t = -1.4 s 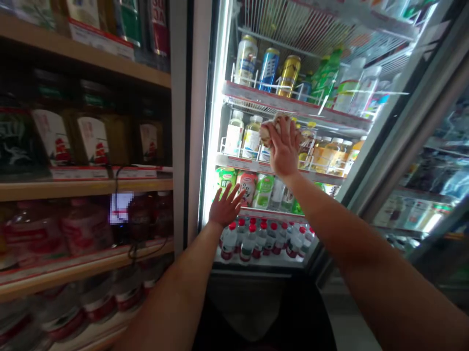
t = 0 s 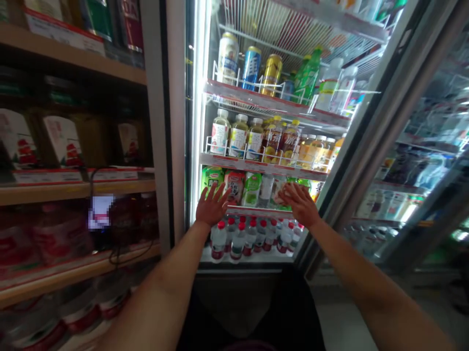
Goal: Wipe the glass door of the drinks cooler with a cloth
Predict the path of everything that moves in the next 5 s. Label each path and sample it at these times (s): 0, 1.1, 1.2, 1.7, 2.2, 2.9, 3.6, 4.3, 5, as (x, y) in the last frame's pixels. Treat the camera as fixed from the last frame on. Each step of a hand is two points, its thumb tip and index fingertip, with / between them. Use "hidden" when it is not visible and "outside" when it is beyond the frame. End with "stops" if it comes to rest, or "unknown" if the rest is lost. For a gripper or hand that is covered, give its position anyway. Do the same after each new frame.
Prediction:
beige and brown patterned cloth: (287, 193) (233, 196) (231, 202) (255, 142) (250, 202) (251, 194) (243, 212) (234, 209) (224, 119)
left hand: (226, 202)/(232, 189) (234, 205)/(242, 192) (230, 210)/(241, 199) (257, 150)/(266, 141) (251, 212)/(263, 203) (246, 202)/(259, 198) (238, 217)/(253, 215) (229, 216)/(244, 209) (229, 127)/(232, 111)
right hand: (291, 201)/(278, 194) (261, 182)/(259, 167) (267, 181)/(268, 165) (271, 188)/(269, 174) (270, 188)/(269, 175) (271, 189)/(270, 174) (271, 189)/(269, 174) (271, 189)/(269, 176) (299, 148)/(312, 131)

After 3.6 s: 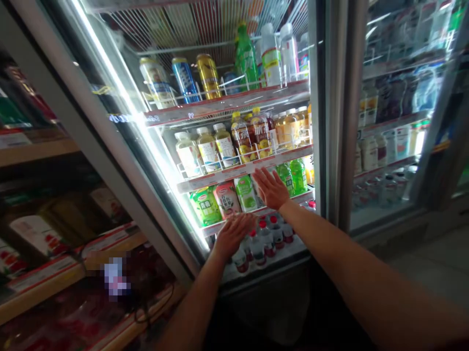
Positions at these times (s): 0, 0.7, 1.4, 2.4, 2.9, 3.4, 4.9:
beige and brown patterned cloth: (243, 221) (232, 222) (173, 146) (161, 117) (228, 194) (210, 165) (236, 205)
left hand: (240, 228)/(253, 220) (231, 231)/(242, 218) (183, 150)/(177, 133) (173, 129)/(172, 105) (236, 200)/(238, 183) (217, 173)/(219, 157) (244, 213)/(242, 197)
right hand: (258, 187)/(251, 174) (259, 188)/(251, 175) (265, 135)/(269, 113) (268, 139)/(268, 119) (268, 144)/(269, 123) (268, 147)/(269, 126) (262, 168)/(268, 147)

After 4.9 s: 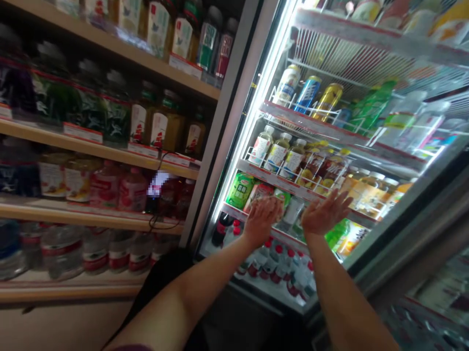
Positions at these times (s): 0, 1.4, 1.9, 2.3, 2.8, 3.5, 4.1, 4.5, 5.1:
beige and brown patterned cloth: (268, 209) (283, 208) (258, 163) (237, 210) (246, 173) (277, 212) (284, 217) (282, 174) (281, 197)
left hand: (269, 221)/(278, 207) (280, 216)/(295, 210) (257, 172)/(267, 159) (236, 216)/(243, 206) (250, 179)/(254, 170) (272, 222)/(283, 221) (274, 223)/(284, 225) (275, 183)/(288, 179) (276, 206)/(287, 202)

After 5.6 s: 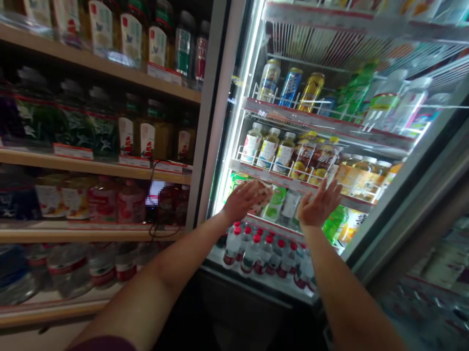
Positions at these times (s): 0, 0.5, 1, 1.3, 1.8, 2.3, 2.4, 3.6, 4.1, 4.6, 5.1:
beige and brown patterned cloth: (256, 194) (248, 201) (266, 177) (279, 143) (264, 114) (270, 169) (278, 197) (264, 201) (274, 243) (283, 237) (281, 190)
left hand: (252, 201)/(263, 196) (244, 210)/(256, 202) (261, 185)/(273, 177) (273, 158)/(284, 143) (265, 133)/(274, 113) (267, 182)/(279, 174) (271, 204)/(285, 203) unknown
right hand: (308, 193)/(325, 179) (304, 194)/(321, 180) (304, 194)/(320, 180) (304, 194)/(320, 181) (304, 194)/(319, 180) (304, 195)/(320, 180) (304, 195)/(320, 180) (256, 216)/(248, 201) (270, 252)/(261, 244) (277, 241)/(270, 228) (271, 195)/(268, 181)

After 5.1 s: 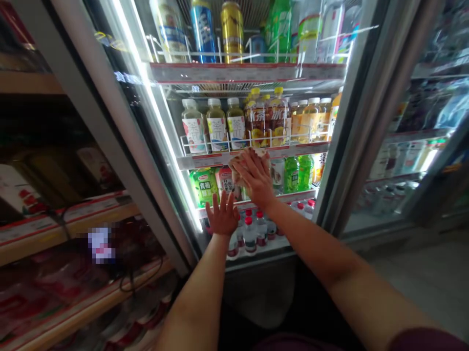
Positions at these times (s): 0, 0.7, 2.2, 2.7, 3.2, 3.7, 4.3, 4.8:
beige and brown patterned cloth: (250, 169) (258, 161) (270, 201) (265, 163) (272, 205) (263, 228) (267, 184) (237, 175)
right hand: (242, 178)/(233, 165) (249, 175)/(241, 162) (267, 208)/(257, 200) (256, 176)/(248, 161) (273, 216)/(260, 215) (264, 237)/(251, 236) (263, 193)/(252, 182) (236, 184)/(224, 171)

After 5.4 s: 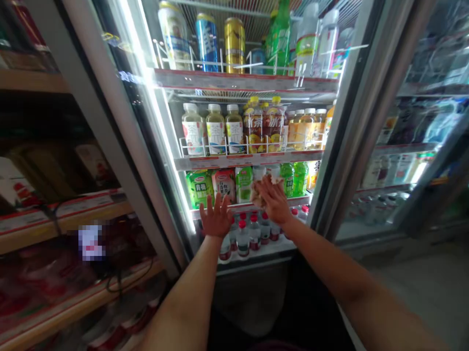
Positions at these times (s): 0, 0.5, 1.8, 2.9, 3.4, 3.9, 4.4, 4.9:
beige and brown patterned cloth: (267, 191) (271, 199) (261, 235) (257, 196) (248, 177) (264, 189) (268, 172) (266, 170)
left hand: (229, 209)/(227, 196) (229, 209)/(227, 196) (229, 209)/(228, 196) (229, 209)/(227, 196) (228, 209)/(228, 196) (226, 178)/(226, 160) (224, 172)/(222, 153) (224, 172)/(222, 153)
right hand: (266, 197)/(255, 184) (271, 204)/(261, 192) (260, 242)/(248, 238) (254, 202)/(244, 195) (247, 181)/(238, 165) (264, 191)/(251, 183) (264, 172)/(259, 154) (263, 169)/(258, 149)

